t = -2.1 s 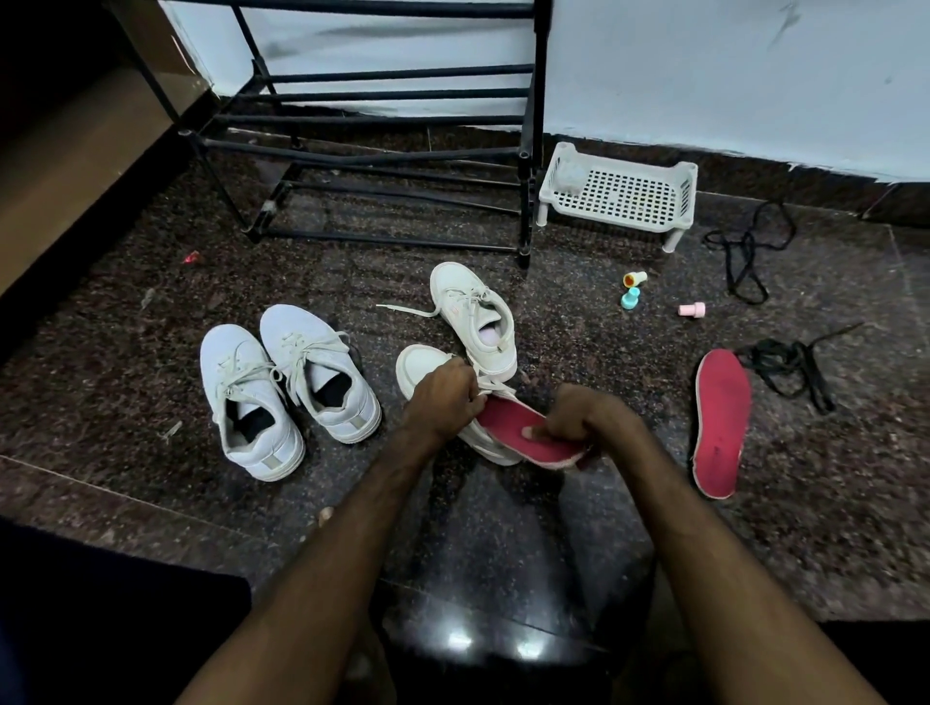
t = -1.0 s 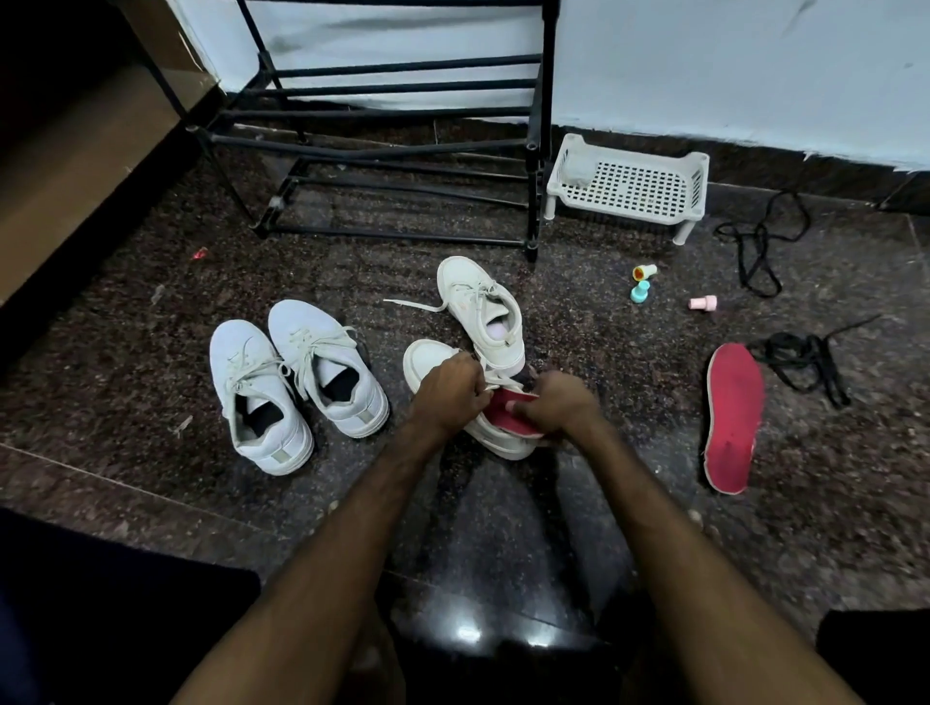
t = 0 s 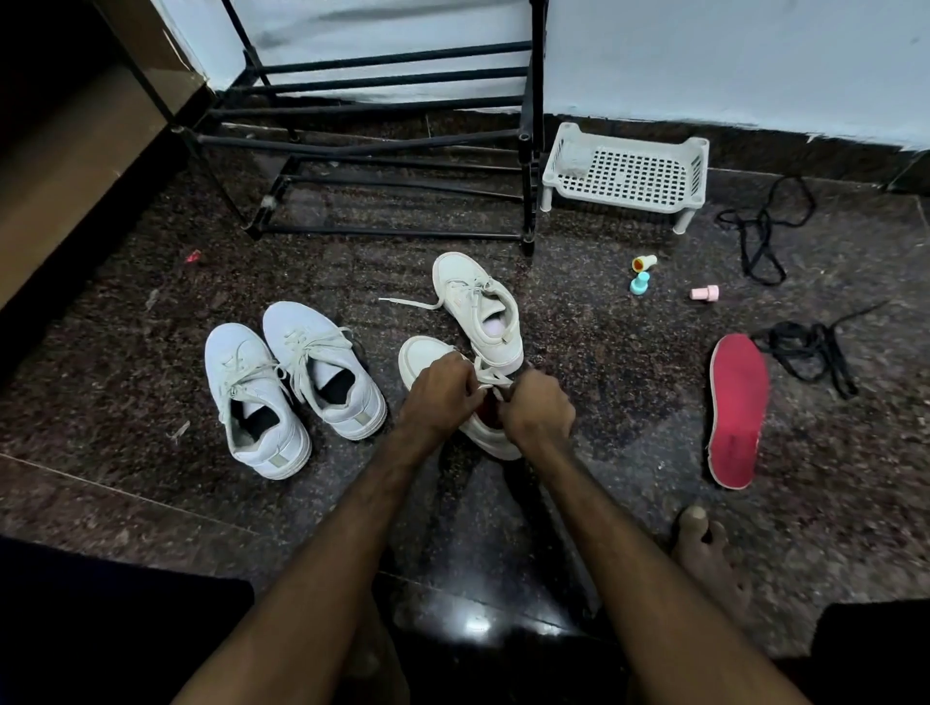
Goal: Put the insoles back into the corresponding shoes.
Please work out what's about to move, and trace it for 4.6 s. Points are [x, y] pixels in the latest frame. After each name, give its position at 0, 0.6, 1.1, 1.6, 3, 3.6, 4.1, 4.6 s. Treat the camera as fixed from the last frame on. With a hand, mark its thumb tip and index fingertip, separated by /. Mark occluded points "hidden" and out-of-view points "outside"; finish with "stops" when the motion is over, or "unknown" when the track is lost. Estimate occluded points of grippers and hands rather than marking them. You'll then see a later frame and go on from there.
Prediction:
cream sneaker: [462, 398] [462, 398] [460, 397] [461, 396] [436, 372] [406, 347] [401, 353] [401, 353]
red insole: [490, 411] [494, 408] [488, 399] [487, 398] [448, 393] hidden hidden hidden
red insole: [737, 408] [737, 408] [737, 408] [737, 408] [737, 408] [737, 408] [737, 408] [675, 375]
left hand: [484, 392]/[472, 393] [485, 389]/[475, 391] [484, 391]/[472, 388] [483, 390]/[469, 385] [433, 379]/[423, 375] [394, 353]/[392, 349] [482, 304]/[474, 300] [486, 310]/[477, 305]
right hand: [507, 402]/[518, 396] [507, 409]/[489, 401] [501, 425]/[483, 389] [496, 420]/[487, 402] [447, 416]/[449, 409] [422, 403]/[424, 406] [676, 364]/[680, 341] [660, 418]/[701, 391]

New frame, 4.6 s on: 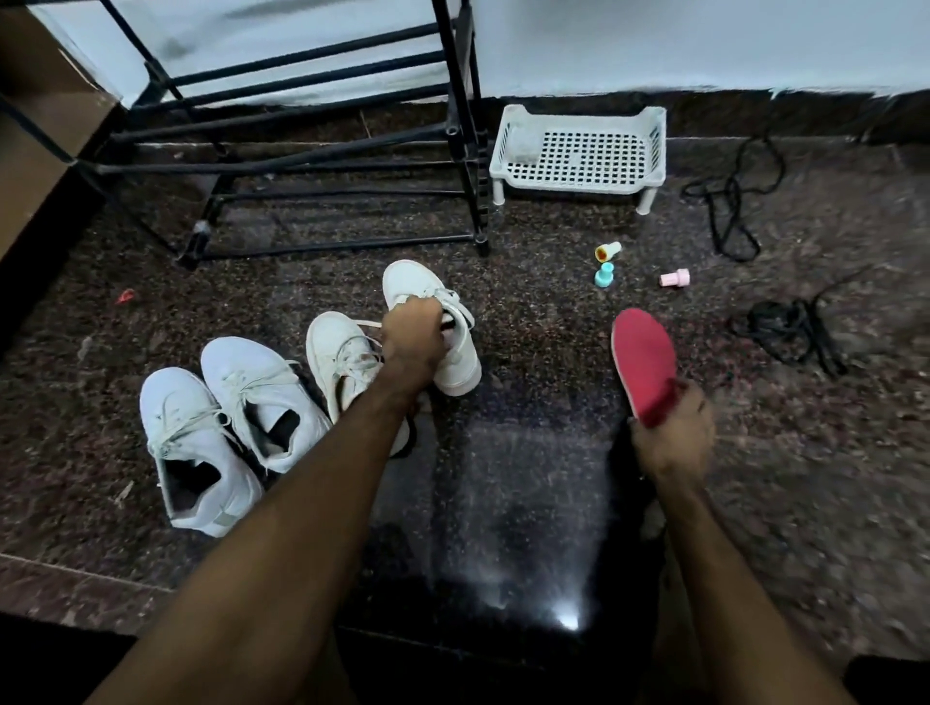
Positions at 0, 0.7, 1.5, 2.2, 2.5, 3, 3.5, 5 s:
cream sneaker: [434, 326] [452, 404] [468, 399] [470, 394] [471, 404] [470, 410] [471, 417] [474, 419]
red insole: [648, 378] [622, 396] [618, 381] [606, 356] [588, 435] [569, 455] [555, 468] [537, 455]
left hand: [436, 327]/[427, 322] [458, 413]/[444, 411] [470, 400]/[464, 398] [481, 389]/[467, 396] [480, 393]/[469, 401] [482, 404]/[475, 409] [491, 412]/[478, 418] [492, 414]/[478, 413]
right hand: [637, 425]/[679, 391] [480, 427]/[500, 405] [623, 425]/[676, 412] [633, 365]/[622, 335] [606, 433]/[597, 437] [604, 455]/[592, 455] [557, 436]/[565, 432] [531, 431]/[547, 431]

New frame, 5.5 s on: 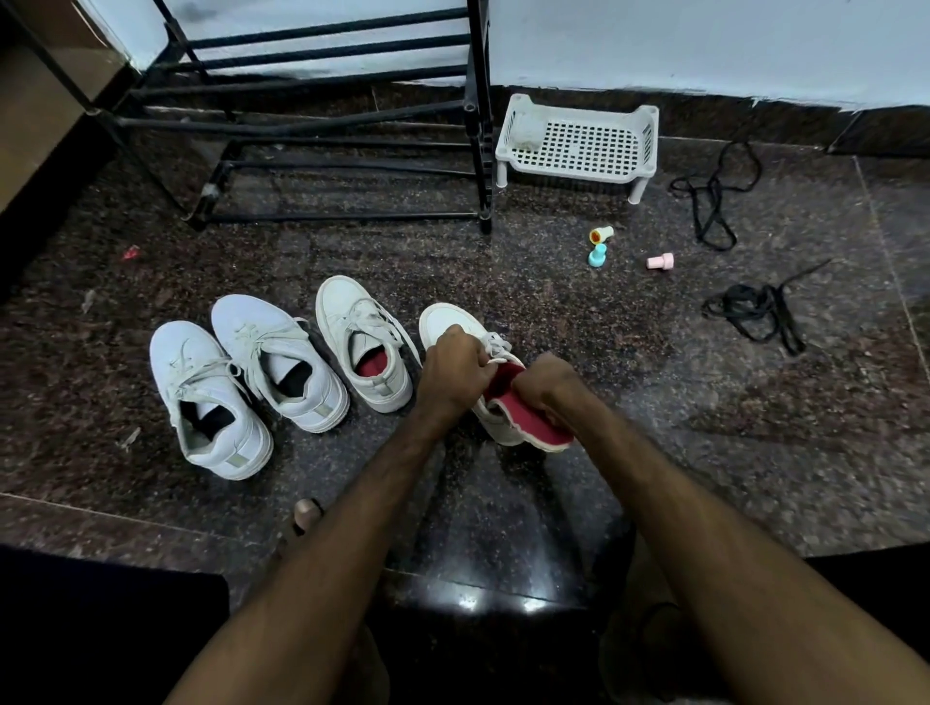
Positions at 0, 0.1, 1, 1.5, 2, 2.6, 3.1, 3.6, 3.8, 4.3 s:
right hand: [519, 382]/[525, 392] [520, 379]/[529, 390] [511, 381]/[533, 377] [503, 383]/[517, 385] [519, 385]/[533, 385] [541, 391]/[540, 412] [535, 395]/[533, 415] [516, 385]/[550, 388] [550, 401]/[563, 402] [533, 395]/[542, 394]

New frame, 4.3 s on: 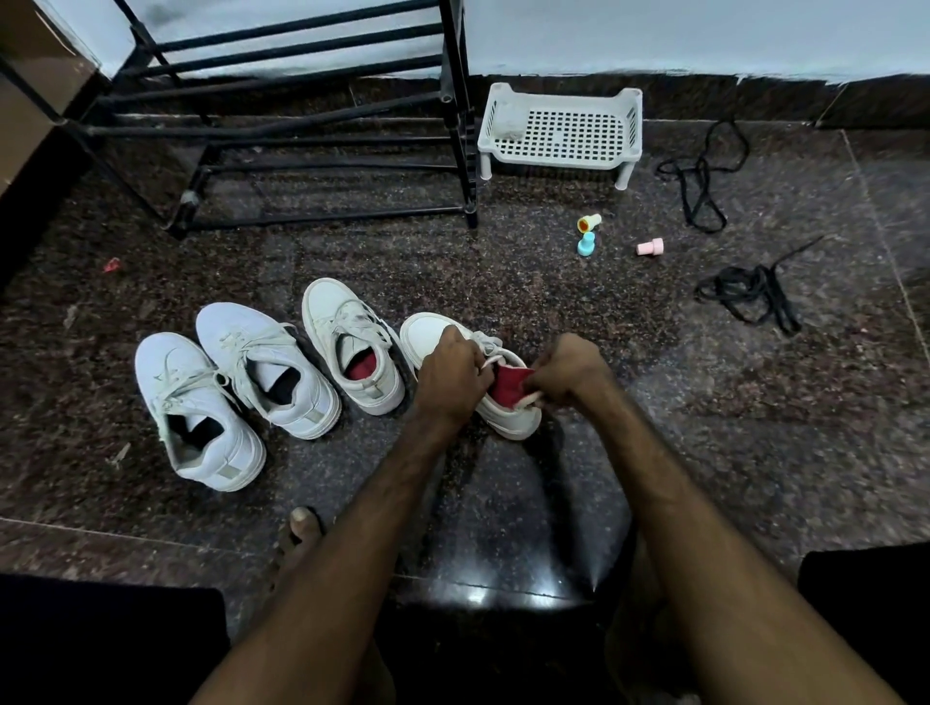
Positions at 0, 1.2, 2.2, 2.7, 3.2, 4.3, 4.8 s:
cream sneaker: [471, 375] [468, 370] [477, 371] [480, 370] [481, 372] [491, 378] [497, 372]
red insole: [510, 385] hidden [518, 384] [575, 392] [538, 387] [554, 399] [534, 410]
left hand: [488, 370]/[481, 369] [486, 361]/[479, 363] [493, 364]/[485, 363] [498, 358]/[481, 356] [501, 360]/[486, 365] [511, 372]/[503, 374] [514, 373]/[507, 376]
right hand: [525, 391]/[535, 389] [497, 368]/[503, 349] [520, 385]/[537, 397] [574, 371]/[583, 386] [548, 376]/[545, 393] [535, 386]/[530, 385] [523, 387]/[507, 377]

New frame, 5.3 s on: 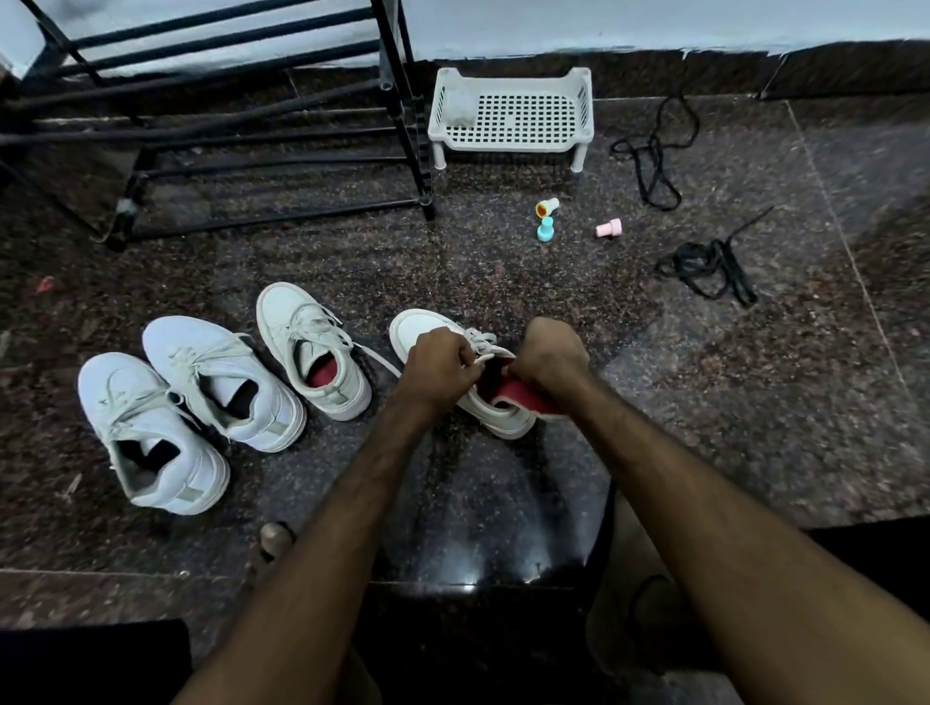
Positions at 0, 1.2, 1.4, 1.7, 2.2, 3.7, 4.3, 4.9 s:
cream sneaker: [462, 372] [462, 376] [460, 378] [462, 376] [457, 376] [443, 370] stops
red insole: [519, 394] [519, 393] [511, 382] [498, 382] hidden [482, 364] [504, 366] [499, 354]
left hand: [486, 363]/[473, 371] [479, 371]/[474, 370] [477, 372]/[473, 369] [479, 371]/[473, 369] [464, 369]/[465, 375] [463, 356]/[453, 363] [469, 362]/[461, 368] [469, 359]/[460, 365]
right hand: [509, 366]/[530, 355] [501, 366]/[523, 348] [515, 386]/[535, 374] [509, 377]/[522, 372] [480, 370]/[485, 366] [501, 359]/[493, 366] [499, 368]/[529, 363] [512, 365]/[500, 367]

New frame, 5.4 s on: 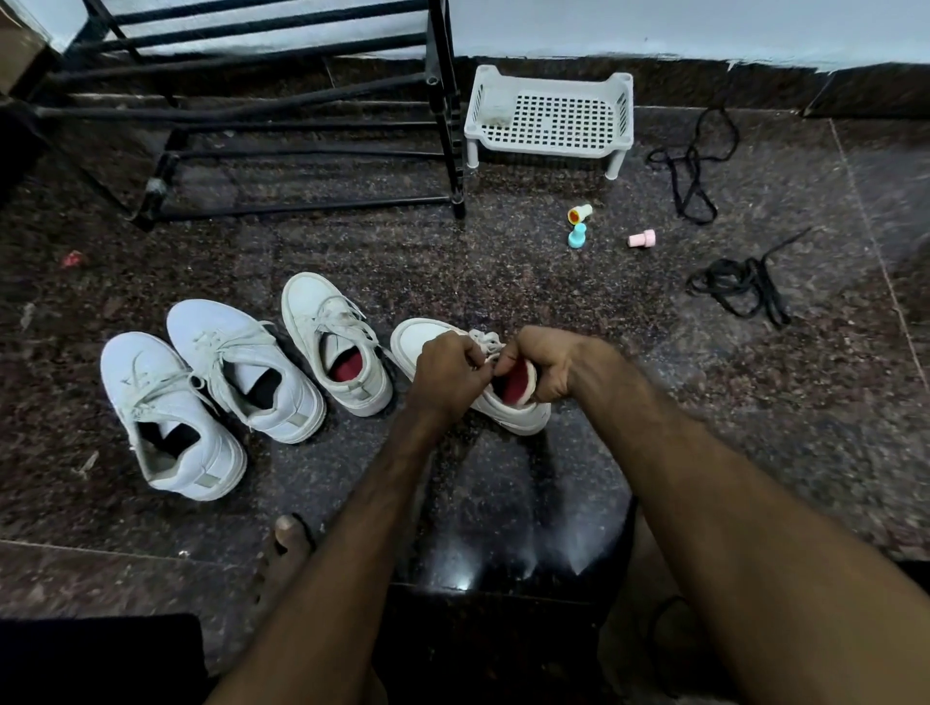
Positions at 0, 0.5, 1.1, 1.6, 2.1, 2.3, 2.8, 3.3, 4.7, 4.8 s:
red insole: [513, 381] [513, 389] [500, 380] [514, 385] [514, 380] [511, 391] [513, 383] [490, 384] stops
left hand: [498, 362]/[485, 369] [491, 372]/[483, 371] [493, 367]/[480, 370] [499, 372]/[486, 375] [492, 373]/[483, 378] [491, 375]/[484, 379] [490, 373]/[483, 376] [472, 364]/[462, 364] [492, 370]/[482, 364] [489, 370]/[478, 366]
right hand: [505, 377]/[492, 371] [498, 389]/[484, 380] [483, 362]/[464, 357] [487, 358]/[473, 362] [527, 368]/[543, 369] [510, 369]/[522, 367] [538, 368]/[539, 364] [510, 373]/[508, 367] [524, 407]/[499, 387] [506, 408]/[492, 379]

